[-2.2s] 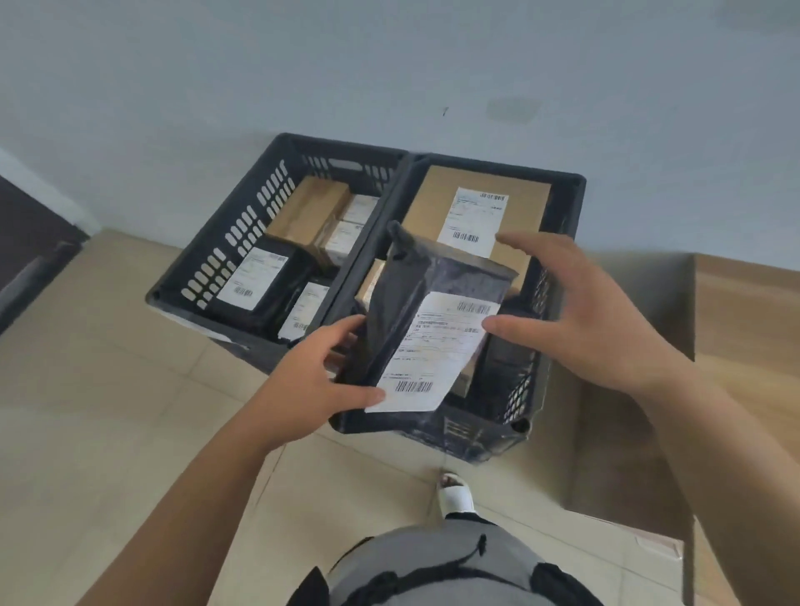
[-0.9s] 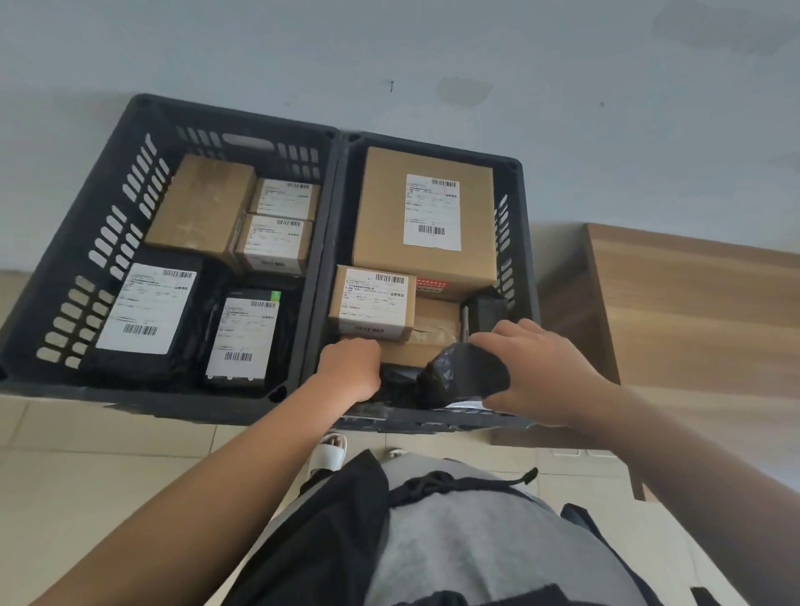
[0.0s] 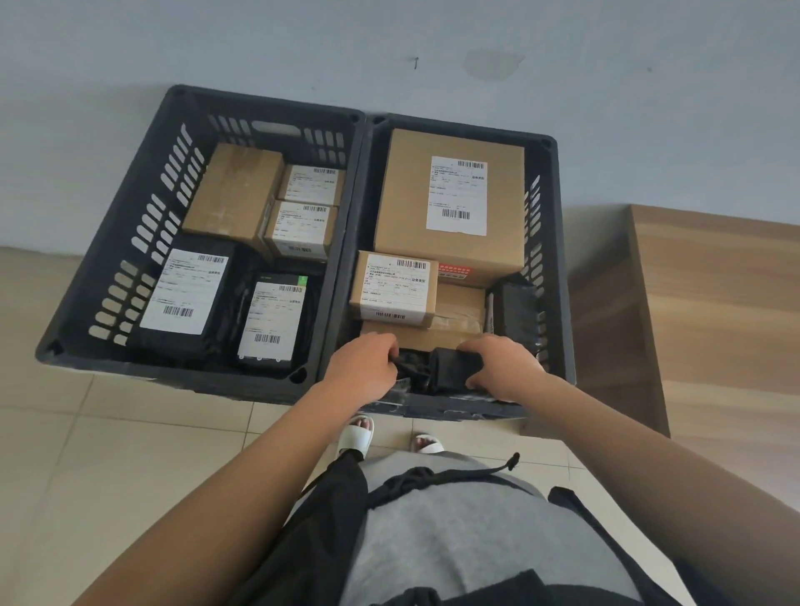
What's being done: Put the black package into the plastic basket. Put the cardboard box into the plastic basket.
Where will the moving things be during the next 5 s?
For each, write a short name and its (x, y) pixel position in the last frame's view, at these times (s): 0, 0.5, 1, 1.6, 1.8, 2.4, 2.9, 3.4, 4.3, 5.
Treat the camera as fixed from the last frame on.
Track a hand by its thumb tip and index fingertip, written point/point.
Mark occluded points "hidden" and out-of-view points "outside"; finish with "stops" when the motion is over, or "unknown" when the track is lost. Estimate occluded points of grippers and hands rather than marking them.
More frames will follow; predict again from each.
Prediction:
black plastic package with white label: (438, 371) (452, 372) (495, 380) (495, 380) hidden hidden hidden hidden hidden hidden
left hand: (387, 361)/(397, 354) (402, 353)/(417, 343) (492, 372)/(509, 367) outside outside outside outside outside outside outside
right hand: (469, 379)/(456, 346) (497, 349)/(498, 332) (578, 401)/(572, 391) outside outside outside outside outside outside outside

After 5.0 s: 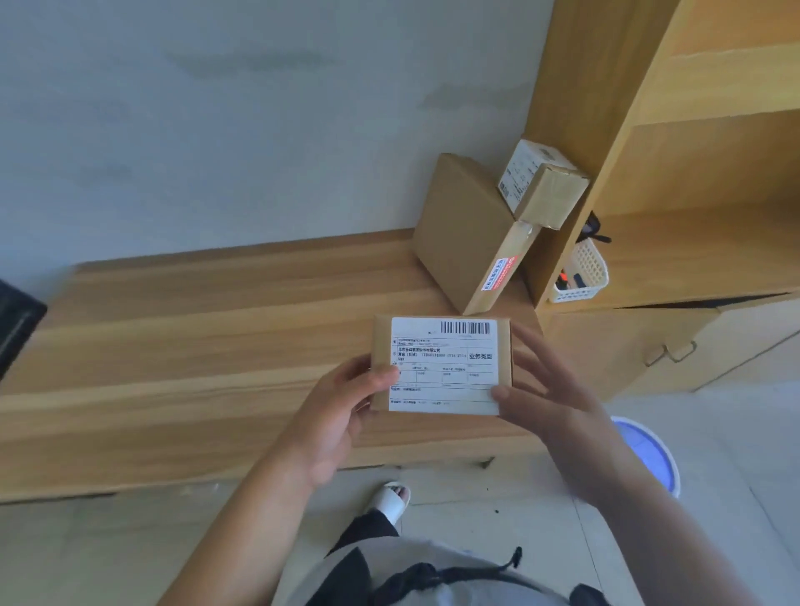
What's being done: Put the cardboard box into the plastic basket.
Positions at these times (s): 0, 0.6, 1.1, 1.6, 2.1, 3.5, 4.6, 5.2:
small cardboard box with white label: (442, 365) (516, 532) outside outside hidden outside outside outside
left hand: (396, 376)/(408, 360) (461, 592)/(433, 485) outside/(350, 601) outside unknown
right hand: (495, 391)/(504, 320) (626, 605)/(597, 470) outside/(506, 533) outside unknown

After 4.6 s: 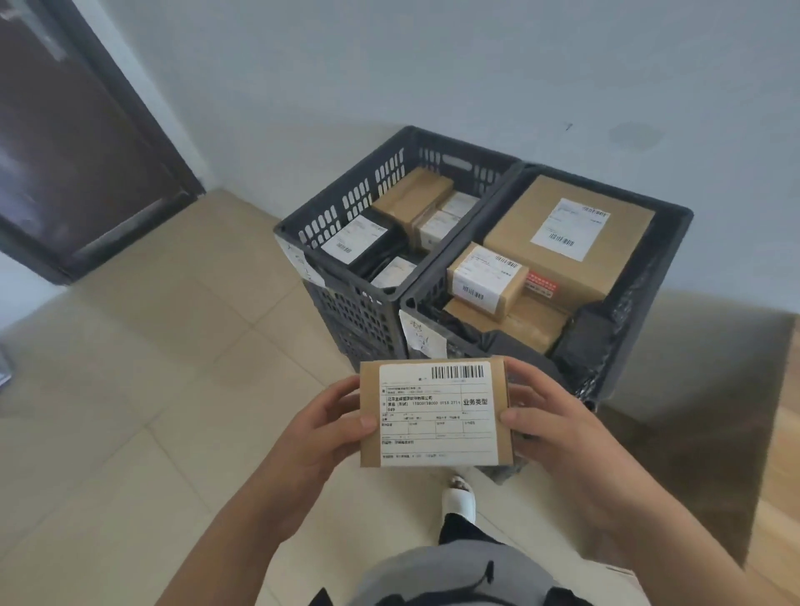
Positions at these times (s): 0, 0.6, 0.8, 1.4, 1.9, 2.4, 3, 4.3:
small cardboard box with white label: (435, 412) (502, 321) (516, 317) (551, 304) (547, 310) stops
left hand: (378, 428)/(383, 385) (454, 316)/(478, 264) (474, 289)/(506, 254) (471, 305)/(503, 274) (465, 305)/(502, 274) (463, 304)/(502, 275) (493, 305)/(514, 294) outside
right hand: (501, 419)/(484, 366) (524, 328)/(525, 268) (518, 324)/(538, 278) (526, 291)/(592, 303) (518, 300)/(579, 312) (514, 293)/(576, 313) (547, 349)/(553, 338) outside

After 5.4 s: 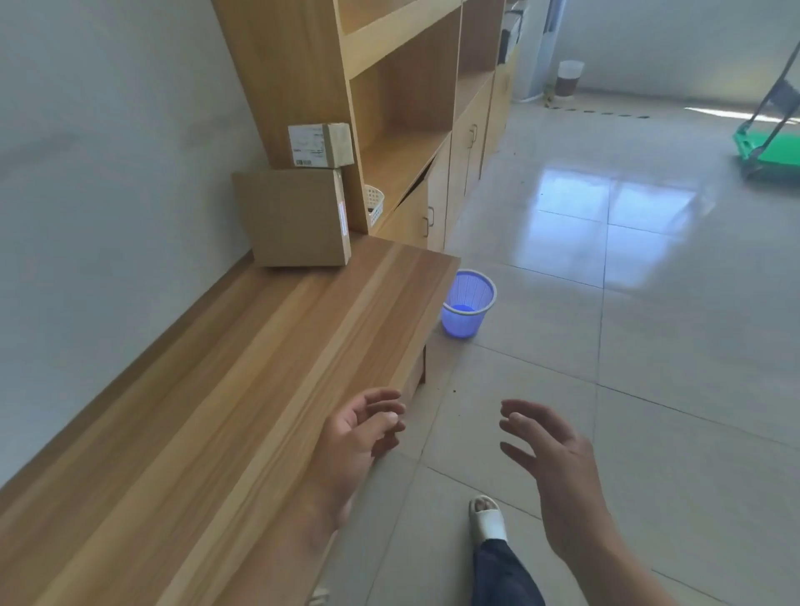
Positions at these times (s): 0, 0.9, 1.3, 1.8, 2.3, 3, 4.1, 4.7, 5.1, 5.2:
small cardboard box with wraparound label: (320, 145) (320, 145) (327, 141) (344, 130) (442, 183) (461, 219) (499, 323) outside outside outside
left hand: (391, 421)/(400, 401) (343, 168)/(315, 157) (343, 138)/(301, 128) (369, 148)/(320, 109) (471, 209)/(429, 138) (495, 216)/(445, 241) (566, 362)/(459, 363) outside unknown
right hand: (512, 421)/(499, 411) (454, 192)/(445, 187) (442, 178)/(433, 172) (410, 155)/(406, 155) (437, 159)/(411, 184) (485, 195)/(448, 209) (522, 274)/(461, 282) outside outside outside

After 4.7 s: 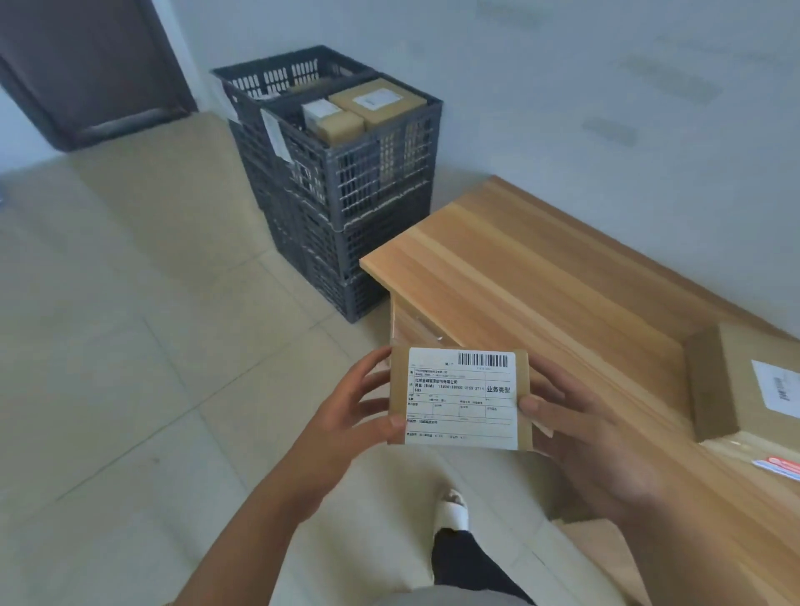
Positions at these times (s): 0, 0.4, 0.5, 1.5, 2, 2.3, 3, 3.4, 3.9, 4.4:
small cardboard box with wraparound label: (460, 399) (383, 250) (366, 227) (201, 103) (215, 50) (221, 33) (301, 95) (312, 110) stops
left hand: (408, 419)/(397, 348) (342, 276)/(330, 237) (330, 249)/(314, 217) (172, 114)/(183, 104) (193, 55)/(197, 47) (202, 34)/(205, 32) (296, 95)/(301, 98) (305, 110)/(308, 115) (298, 108)/(302, 107) (298, 116)/(325, 107)
right hand: (522, 407)/(508, 354) (420, 268)/(415, 235) (404, 242)/(396, 215) (240, 116)/(242, 109) (241, 64)/(243, 60) (245, 45)/(245, 41) (288, 80)/(311, 87) (290, 78)/(314, 88) (289, 76)/(314, 88) (291, 82)/(314, 89)

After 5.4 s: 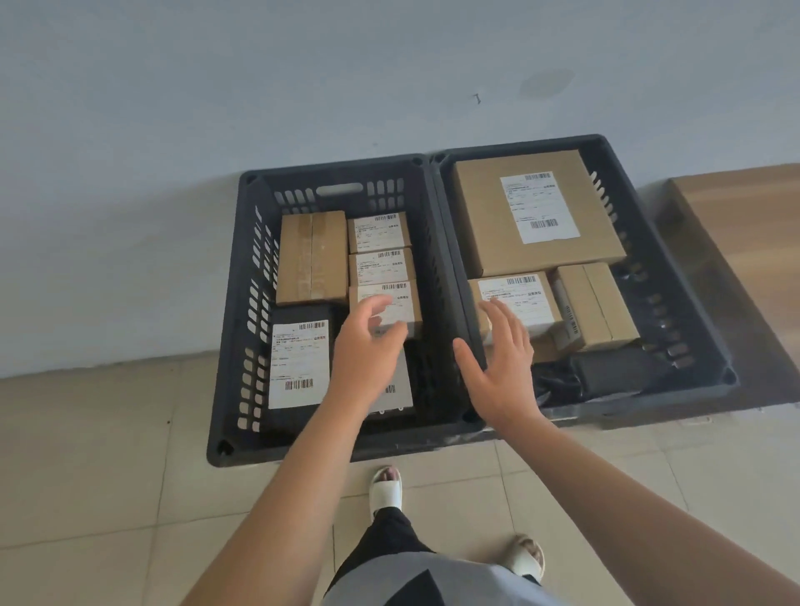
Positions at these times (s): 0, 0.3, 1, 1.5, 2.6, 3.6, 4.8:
left hand: (403, 319)/(394, 292) (583, 395)/(597, 377) outside outside outside outside outside
right hand: (457, 338)/(479, 300) (665, 410)/(669, 384) outside outside outside outside outside

